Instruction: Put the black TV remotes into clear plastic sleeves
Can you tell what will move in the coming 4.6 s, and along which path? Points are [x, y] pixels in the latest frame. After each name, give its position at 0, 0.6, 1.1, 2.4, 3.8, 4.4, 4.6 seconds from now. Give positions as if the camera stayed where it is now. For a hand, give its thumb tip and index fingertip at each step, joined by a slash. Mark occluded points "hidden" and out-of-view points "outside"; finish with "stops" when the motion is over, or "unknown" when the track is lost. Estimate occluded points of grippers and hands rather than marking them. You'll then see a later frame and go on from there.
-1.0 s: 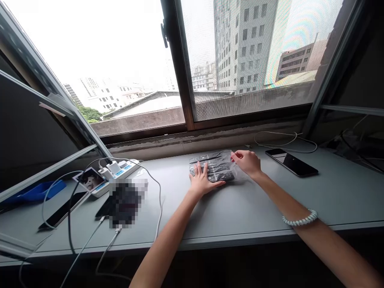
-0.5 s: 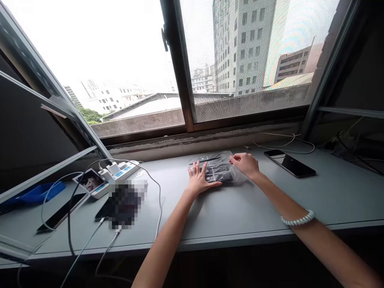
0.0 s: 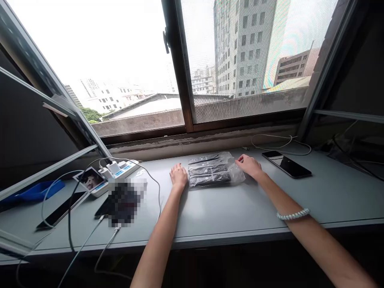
left hand: [183, 168]/[181, 164] [186, 170]/[186, 168] [186, 170]/[186, 168] [185, 170]/[187, 169] [194, 167]/[187, 168] stops
right hand: [237, 161]/[239, 163] [231, 166]/[234, 168] [227, 161]/[229, 169] [221, 167]/[234, 173] [219, 165]/[225, 169] [216, 174]/[225, 173] [217, 171]/[223, 171]

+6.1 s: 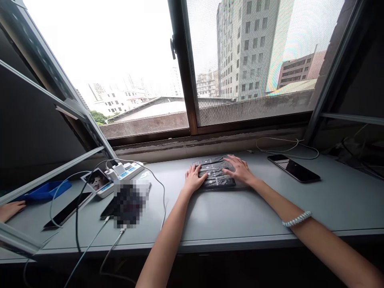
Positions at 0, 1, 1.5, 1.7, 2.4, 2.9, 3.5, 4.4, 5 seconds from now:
black TV remote: [217, 185] [217, 185] [217, 185] [217, 185] [217, 185] [217, 185] [217, 185] [216, 183] [195, 180]
clear plastic sleeve: [223, 185] [223, 185] [223, 185] [223, 185] [223, 185] [223, 185] [223, 185] [223, 182] [201, 175]
black remote in clear sleeve: [215, 174] [215, 174] [215, 174] [215, 174] [215, 174] [215, 174] [215, 174] [214, 173] [189, 173]
black remote in clear sleeve: [213, 163] [213, 163] [213, 163] [213, 163] [213, 163] [213, 163] [213, 163] [212, 164] [182, 168]
left hand: [207, 173]/[201, 166] [206, 173]/[202, 167] [187, 171]/[187, 167] [189, 173]/[188, 170] [189, 173]/[187, 171] [189, 173]/[188, 172] [191, 168]/[193, 162] [231, 187]/[221, 164] [210, 172]/[192, 164]
right hand: [223, 169]/[223, 160] [223, 171]/[221, 164] [237, 161]/[234, 159] [238, 167]/[235, 165] [237, 168]/[236, 164] [237, 168]/[235, 164] [236, 169]/[235, 164] [236, 168]/[236, 166] [237, 169]/[236, 167]

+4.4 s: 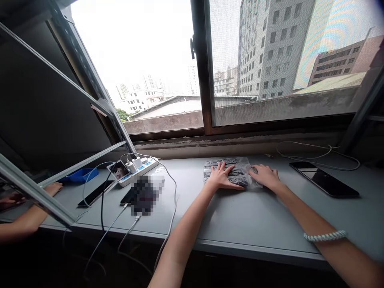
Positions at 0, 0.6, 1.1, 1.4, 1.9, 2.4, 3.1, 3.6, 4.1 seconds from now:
black TV remote: [228, 184] [207, 179] [192, 174] [194, 174] [215, 181] [215, 175] [214, 175] [217, 176] [220, 175]
clear plastic sleeve: [235, 184] [212, 175] [197, 170] [199, 170] [222, 179] [222, 172] [221, 172] [224, 175] [227, 174]
black remote in clear sleeve: [227, 174] [201, 172] [187, 169] [189, 169] [190, 173] stops
black remote in clear sleeve: [224, 164] [194, 166] [180, 167] stops
left hand: [244, 190]/[235, 165] [222, 173]/[204, 163] [205, 170]/[188, 163] [207, 169]/[189, 160] [233, 181]/[227, 174] [232, 174]/[227, 165] [231, 176]/[228, 165] [233, 181]/[232, 169] [235, 181]/[234, 168]
right hand: [251, 171]/[251, 168] [252, 172]/[251, 170] [252, 173]/[250, 169] [251, 173]/[250, 169] [244, 172]/[242, 172] [249, 155]/[246, 161] [241, 161]/[236, 167] [239, 173]/[240, 176] [239, 174]/[242, 177]

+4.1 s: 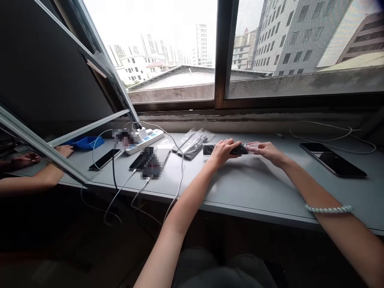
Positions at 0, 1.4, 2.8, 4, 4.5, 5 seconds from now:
black TV remote: [225, 150] [248, 137] [240, 148] stops
clear plastic sleeve: [232, 149] [236, 139] [234, 144] [244, 140] [246, 137] [265, 131]
left hand: [240, 155]/[241, 143] [228, 147]/[229, 137] [235, 143]/[228, 147] [241, 149]/[230, 154] [234, 144]/[226, 149] [224, 140]/[222, 146]
right hand: [246, 148]/[247, 152] [270, 129]/[267, 133] [258, 138]/[250, 142] [255, 137]/[265, 128] [266, 133]/[268, 134] [288, 135]/[289, 131]

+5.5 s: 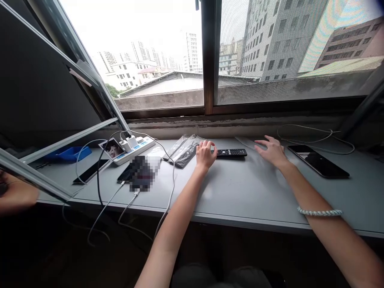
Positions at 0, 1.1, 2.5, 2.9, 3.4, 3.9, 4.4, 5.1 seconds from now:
black remote in clear sleeve: [188, 154] [188, 156] [192, 155] [214, 149] [218, 154] stops
left hand: [215, 148]/[214, 147] [199, 148]/[199, 145] [202, 152]/[197, 146] [219, 150]/[218, 143] [222, 158]/[222, 150] [222, 160]/[222, 152] [223, 162]/[223, 154] [224, 157]/[223, 150]
right hand: [256, 146]/[255, 142] [263, 155]/[261, 155] [254, 154]/[252, 153] [251, 141]/[249, 139] [245, 147]/[243, 149] [247, 148]/[244, 146] [243, 152]/[244, 153] [246, 144]/[243, 150]

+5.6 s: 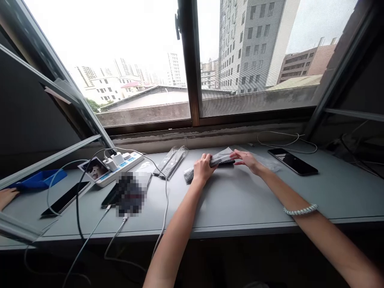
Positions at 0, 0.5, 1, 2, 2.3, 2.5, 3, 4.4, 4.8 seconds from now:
left hand: [217, 165]/[212, 159] [224, 168]/[216, 161] [220, 168]/[213, 162] [221, 172]/[216, 164] [221, 172]/[216, 164] [222, 172]/[217, 164] [223, 173]/[218, 164] stops
right hand: [232, 150]/[229, 157] [227, 158]/[223, 160] [230, 153]/[233, 154] [230, 152]/[230, 153] [228, 154]/[229, 154] [229, 152]/[228, 154] [228, 154]/[229, 155] [232, 153]/[238, 164] [234, 154]/[235, 161]

